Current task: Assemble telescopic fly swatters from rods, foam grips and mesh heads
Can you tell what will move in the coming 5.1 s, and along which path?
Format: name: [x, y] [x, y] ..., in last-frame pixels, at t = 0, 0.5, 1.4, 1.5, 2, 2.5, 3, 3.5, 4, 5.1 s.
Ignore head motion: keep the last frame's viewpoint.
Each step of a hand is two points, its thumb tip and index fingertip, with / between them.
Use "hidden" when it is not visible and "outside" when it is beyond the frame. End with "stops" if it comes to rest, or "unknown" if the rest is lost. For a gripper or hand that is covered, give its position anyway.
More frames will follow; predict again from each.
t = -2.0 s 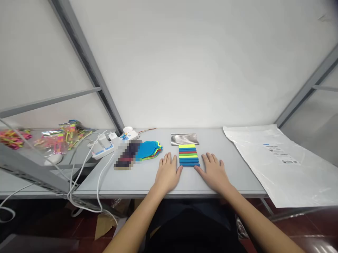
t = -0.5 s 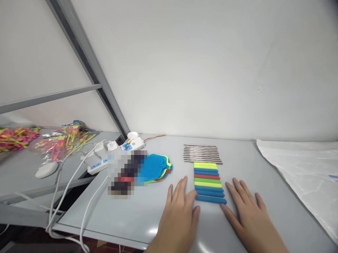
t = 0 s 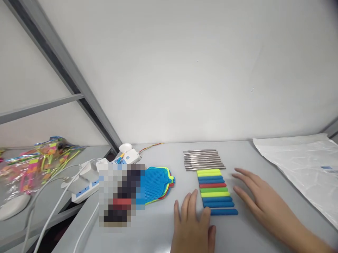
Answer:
blue foam grip: [223, 212] [222, 215] [249, 196] [256, 197] [264, 200] [266, 202] [264, 202] [264, 205] [264, 207] [272, 206]
telescopic metal rod: [200, 150] [191, 153] [252, 153] [255, 158] [287, 183] [288, 186] [277, 189] [273, 199] hidden [263, 177]
left hand: [213, 224]/[208, 213] [215, 229]/[207, 219] [265, 192]/[263, 197] [266, 197]/[270, 205] [275, 200]/[273, 213] [279, 203]/[274, 214] [277, 202]/[270, 213] [279, 203]/[277, 214] [276, 207]/[276, 217] [291, 206]/[290, 222]
right hand: [236, 189]/[231, 175] [183, 153]/[184, 153] [280, 122]/[275, 139] [281, 124]/[283, 142] outside outside [304, 148]/[315, 174] [293, 165]/[301, 189] [285, 174]/[294, 195] [306, 196]/[286, 172]

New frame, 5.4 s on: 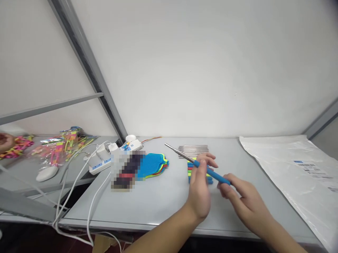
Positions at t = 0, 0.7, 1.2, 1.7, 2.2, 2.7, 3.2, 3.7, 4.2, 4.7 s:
blue foam grip: [212, 173] [198, 196] [192, 200] [176, 186] [179, 186] [187, 187] [194, 189] [233, 205] [229, 207] [240, 206]
telescopic metal rod: [180, 154] [175, 170] [177, 166] [166, 160] [173, 161] [177, 159] [182, 169] [221, 194] [214, 198] [231, 197]
blue mesh swatter head: [151, 164] [151, 164] [151, 164] [151, 164] [151, 164] [151, 164] [151, 164] [154, 163] [161, 158] [213, 180]
left hand: [199, 160]/[214, 168] [184, 174]/[194, 188] [178, 173]/[192, 181] [170, 160]/[176, 162] [174, 161]/[178, 171] [181, 161]/[183, 170] [174, 163]/[185, 173] [149, 180]/[153, 165] [156, 177]/[165, 165] [212, 210]/[225, 207]
right hand: [223, 186]/[222, 191] [207, 210]/[216, 220] [197, 217]/[205, 226] [195, 215]/[194, 221] [195, 214]/[196, 220] [194, 214]/[196, 221] [195, 195]/[194, 177] [221, 204]/[226, 210] [219, 206]/[221, 210] [227, 203]/[227, 199]

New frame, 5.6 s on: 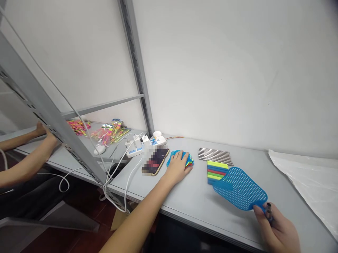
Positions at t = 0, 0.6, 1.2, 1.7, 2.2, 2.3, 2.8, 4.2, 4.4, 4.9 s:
blue foam grip: [270, 219] [267, 215] [267, 217] [268, 204] hidden hidden hidden hidden hidden [237, 212]
telescopic metal rod: [269, 209] [265, 207] [263, 207] [274, 190] [242, 185] [233, 188] [223, 186] [222, 185] [222, 187] [225, 189]
blue mesh swatter head: [241, 188] [237, 189] [237, 189] [241, 179] [195, 159] [189, 154] [202, 155] [204, 156] [203, 155] [210, 151]
blue mesh swatter head: [177, 157] [184, 155] [178, 156] stops
left hand: [192, 167]/[190, 153] [200, 166]/[194, 152] [194, 160]/[189, 151] [215, 187]/[226, 184] [204, 162]/[213, 163] [198, 157]/[205, 158] [213, 163]/[218, 164] [218, 168]/[226, 170] [215, 166]/[223, 170] [222, 168]/[230, 177]
right hand: [254, 209]/[255, 212] [252, 209]/[253, 210] [252, 209]/[253, 213] [253, 200]/[250, 202] [239, 197]/[233, 199] [234, 199]/[229, 203] [232, 196]/[226, 203] [229, 193]/[229, 205] [229, 192]/[231, 211] [230, 195]/[227, 215]

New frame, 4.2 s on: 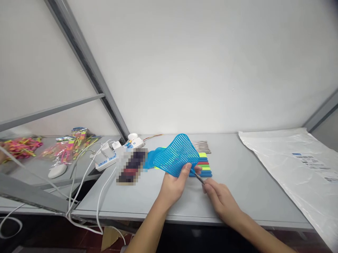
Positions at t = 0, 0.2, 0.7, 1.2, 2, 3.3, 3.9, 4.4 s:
telescopic metal rod: [200, 179] [199, 181] [202, 182] [204, 184] [204, 181] [197, 178] [189, 169] [178, 168]
blue mesh swatter head: [177, 155] [177, 154] [180, 150] [185, 149] [177, 148] [159, 143] [149, 142] [123, 136]
left hand: [191, 165]/[199, 165] [188, 163]/[197, 165] [192, 166]/[203, 172] [199, 170]/[208, 177] [196, 167]/[205, 174] [187, 163]/[196, 168] [193, 168]/[203, 172] [171, 161]/[183, 163]
right hand: [206, 185]/[207, 196] [205, 185]/[209, 202] [206, 188]/[206, 208] [206, 192]/[205, 206] [206, 194]/[214, 208] [207, 192]/[217, 206] [203, 184]/[204, 193] [202, 186]/[210, 200]

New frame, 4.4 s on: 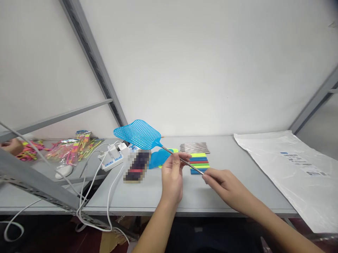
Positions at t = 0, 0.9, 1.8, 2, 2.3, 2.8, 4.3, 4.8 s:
blue foam grip: hidden hidden hidden hidden hidden hidden [249, 160] [243, 163]
telescopic metal rod: [184, 161] [177, 155] [168, 151] [175, 142] [172, 129] [172, 126] [173, 123] [171, 121]
blue mesh swatter head: [138, 134] [119, 130] [102, 117] [125, 110] [139, 95] [145, 95] [138, 87] [138, 81]
left hand: [179, 155]/[189, 157] [183, 157]/[194, 158] [166, 145]/[174, 149] [177, 139]/[186, 141] [201, 140]/[210, 144] [183, 125]/[189, 128] [186, 124]/[192, 127] [191, 126]/[195, 130]
right hand: [204, 176]/[211, 187] [214, 176]/[217, 184] [230, 182]/[231, 187] [229, 171]/[230, 177] [221, 156]/[225, 163] [229, 154]/[233, 159] [243, 159]/[244, 162] [238, 162]/[239, 166]

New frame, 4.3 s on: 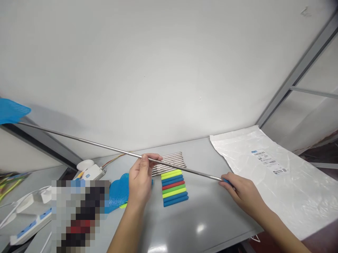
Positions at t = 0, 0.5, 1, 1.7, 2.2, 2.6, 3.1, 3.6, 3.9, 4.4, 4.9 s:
blue foam grip: [228, 183] [222, 188] [207, 187] [201, 191] [202, 193] [204, 192] [202, 192] [210, 194] [211, 193] [203, 195] [201, 194]
telescopic metal rod: [127, 153] [123, 150] [132, 148] [128, 169] [142, 161] [156, 164] [150, 173] [135, 175] [142, 169] [141, 169] [141, 177]
blue mesh swatter head: [11, 111] [4, 99] [11, 91] outside [40, 113] [77, 124] [62, 145] outside [12, 133] [14, 129] [26, 154]
left hand: [145, 156]/[156, 158] [152, 159]/[161, 161] [182, 171]/[189, 173] [116, 160]/[129, 172] [142, 159]/[155, 173] [172, 168]/[184, 179] [118, 154]/[130, 163] [67, 152]/[79, 163] [149, 165]/[160, 172] [178, 177]/[177, 193] [170, 178]/[168, 195]
right hand: [222, 183]/[223, 184] [217, 187]/[218, 190] [204, 189]/[207, 195] [197, 192]/[197, 195] [200, 193]/[200, 198] [200, 191]/[202, 198] [199, 193]/[199, 197] [208, 195]/[210, 200] [207, 195]/[208, 199] [201, 197]/[203, 204] [198, 195]/[200, 201]

